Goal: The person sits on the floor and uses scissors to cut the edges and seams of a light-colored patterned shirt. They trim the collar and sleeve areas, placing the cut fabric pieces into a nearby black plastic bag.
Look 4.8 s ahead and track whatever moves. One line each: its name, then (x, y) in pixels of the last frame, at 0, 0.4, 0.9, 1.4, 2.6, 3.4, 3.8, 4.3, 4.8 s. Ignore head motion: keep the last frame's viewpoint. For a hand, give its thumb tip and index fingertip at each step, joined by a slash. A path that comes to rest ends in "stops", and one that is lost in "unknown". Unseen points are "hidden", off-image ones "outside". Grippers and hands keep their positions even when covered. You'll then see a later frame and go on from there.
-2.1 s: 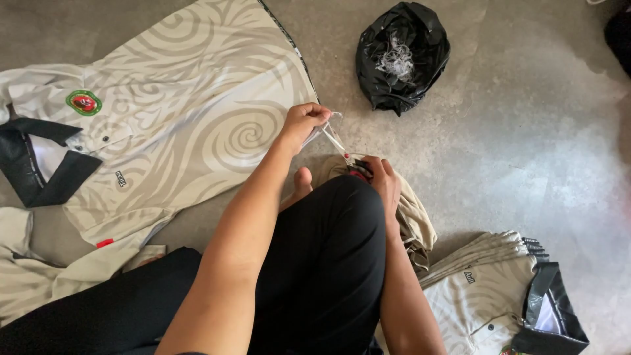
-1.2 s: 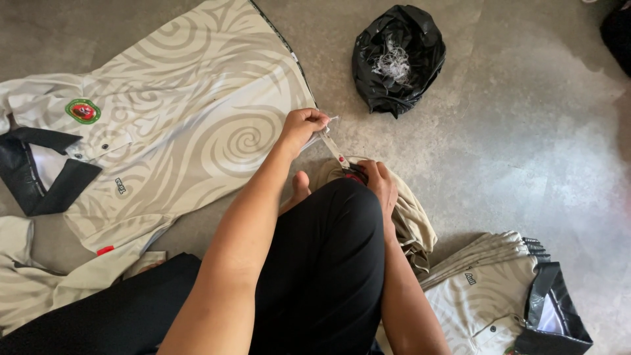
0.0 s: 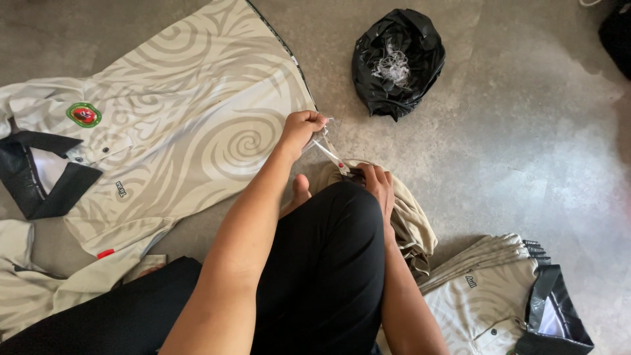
red and black scissors: (342, 166) (345, 165) (345, 164) (345, 162) (341, 161) (362, 159) (369, 160) (372, 160) (377, 145)
left hand: (329, 124)/(328, 122) (327, 122)/(327, 121) (331, 124)/(329, 121) (329, 126)/(328, 124) (330, 125)/(329, 123) (333, 115)/(332, 112) (393, 61)/(398, 67) (374, 106)/(365, 106) (331, 143)/(326, 138)
right hand: (349, 182)/(359, 169) (347, 181)/(358, 171) (348, 180)/(358, 170) (348, 179)/(358, 167) (345, 182)/(354, 169) (359, 174)/(370, 163) (365, 174)/(374, 158) (364, 170)/(375, 159) (357, 154)/(364, 150)

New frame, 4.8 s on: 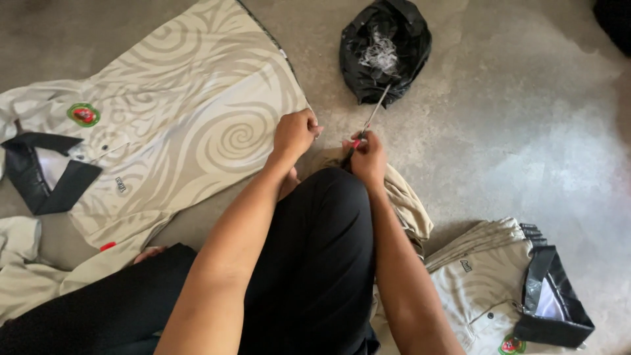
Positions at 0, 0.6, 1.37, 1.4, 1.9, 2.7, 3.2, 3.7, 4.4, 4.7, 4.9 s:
red and black scissors: (365, 131) (279, 88) (191, 148) (189, 149) (179, 203) (171, 209) (184, 198) (186, 190) stops
cream patterned shirt with black collar: (166, 123) (155, 117) (141, 133) stops
left hand: (319, 131)/(314, 127) (262, 138)/(260, 125) (180, 171)/(177, 165) (177, 171)/(174, 166) (168, 168)/(168, 167) (154, 171)/(153, 171) (148, 175)/(150, 176) (153, 172)/(155, 171) stops
right hand: (346, 141)/(352, 137) (279, 103)/(284, 93) (182, 167)/(191, 152) (180, 167)/(189, 153) (164, 206)/(176, 203) (178, 225)/(187, 209) (200, 211)/(202, 192) (204, 203)/(202, 186) (205, 202)/(201, 187) (203, 203)/(199, 189) (199, 201)/(199, 188)

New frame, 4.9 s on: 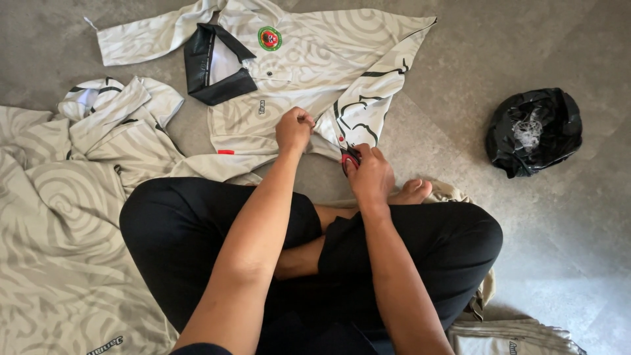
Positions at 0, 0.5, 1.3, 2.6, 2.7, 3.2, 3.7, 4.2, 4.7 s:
red and black scissors: (344, 145) (344, 146) (340, 154) (342, 153) (343, 152) (340, 149) (337, 148) (342, 145) (409, 149)
left hand: (311, 120)/(313, 121) (315, 128)/(316, 128) (316, 127)/(316, 126) (314, 121)/(314, 125) (314, 122)/(315, 126) (314, 123)/(317, 127) (313, 123)/(315, 126) (309, 123)/(314, 125) (369, 128)/(372, 130)
right hand: (348, 163)/(356, 153) (347, 164)/(353, 153) (345, 170)/(352, 160) (348, 171)/(359, 159) (350, 171)/(360, 157) (349, 168)/(359, 151) (346, 167)/(352, 153) (347, 164)/(356, 151) (412, 142)/(396, 146)

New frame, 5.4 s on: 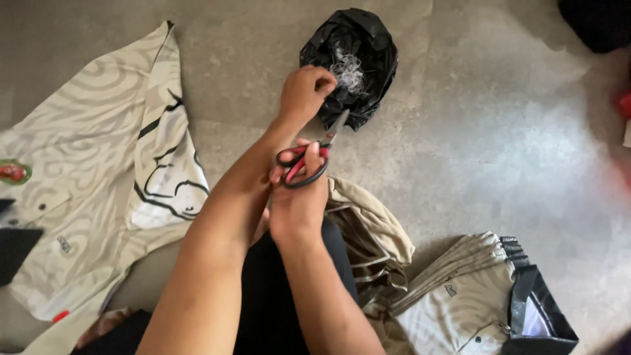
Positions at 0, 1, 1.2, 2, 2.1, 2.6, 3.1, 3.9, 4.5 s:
red and black scissors: (317, 151) (239, 163) (216, 172) (142, 225) (131, 227) (123, 220) (103, 233) (139, 196) (130, 191)
cream patterned shirt with black collar: (99, 173) (99, 173) (99, 173) (92, 182) (88, 186) (85, 190) (83, 195) (66, 196) (66, 197)
black plastic bag: (350, 67) (255, 125) (222, 150) (215, 162) stops
left hand: (335, 84)/(334, 82) (236, 177)/(235, 157) (204, 207)/(194, 183) (128, 237)/(118, 229) (112, 251)/(102, 240) (62, 274)/(27, 268) (72, 257)/(66, 258) (100, 200)/(83, 180) (91, 185)/(96, 184)
right hand: (317, 144)/(302, 142) (228, 158)/(220, 163) (204, 170)/(201, 173) (157, 239)/(148, 224) (151, 240)/(141, 224) (126, 234)/(137, 214) (113, 250)/(116, 229) (123, 213)/(142, 198) (111, 208)/(122, 186)

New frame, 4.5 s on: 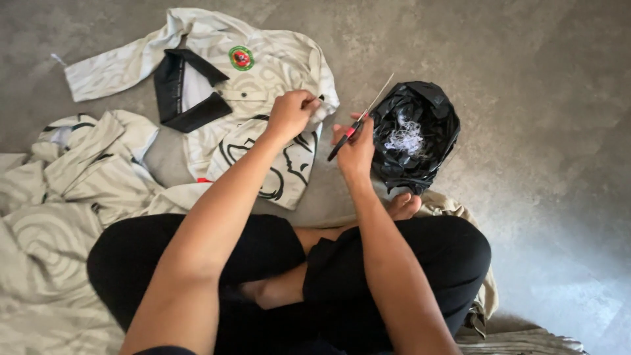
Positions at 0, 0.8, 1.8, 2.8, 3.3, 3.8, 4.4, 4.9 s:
red and black scissors: (358, 122) (361, 123) (388, 111) (404, 109) (401, 110) (392, 106) (313, 131) (308, 141)
cream patterned shirt with black collar: (258, 99) (250, 109) (255, 108) (254, 109) (252, 109) (249, 111) stops
left hand: (319, 102)/(317, 103) (296, 141)/(291, 131) (283, 131)/(280, 123) (234, 151)/(242, 140) (234, 149)/(237, 144) (224, 156)/(229, 150) (233, 160)/(231, 149) (255, 158)/(257, 153)
right hand: (337, 127)/(352, 116) (343, 126)/(359, 113) (374, 129)/(379, 115) (387, 124)/(397, 115) (377, 124)/(396, 115) (369, 123)/(385, 114) (322, 145)/(321, 129) (314, 156)/(316, 142)

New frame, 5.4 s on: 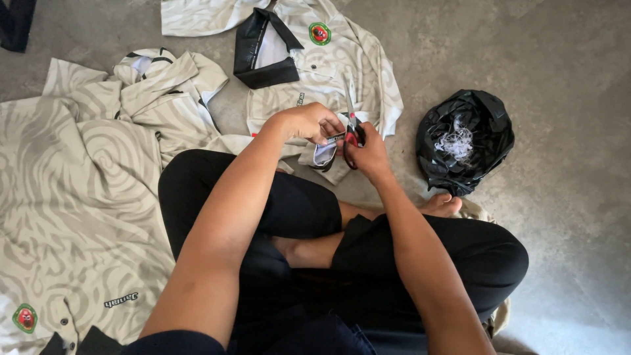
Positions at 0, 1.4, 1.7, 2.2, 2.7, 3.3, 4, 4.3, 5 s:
red and black scissors: (352, 122) (364, 117) (369, 116) (347, 148) (364, 131) (372, 118) (362, 120) (355, 137) (355, 153)
left hand: (326, 144)/(343, 127) (319, 132)/(327, 118) (325, 128)/(328, 109) (327, 112)/(323, 99) (338, 110)/(341, 105) (344, 125)/(345, 114) (335, 119)/(335, 118) (328, 109)/(328, 111) (323, 108)/(322, 108)
right hand: (337, 142)/(353, 136) (357, 129)/(376, 120) (360, 123)/(381, 117) (343, 154)/(343, 139) (355, 129)/(358, 123) (359, 123)/(359, 116) (350, 129)/(353, 126) (344, 136)/(344, 132) (345, 145)/(345, 141)

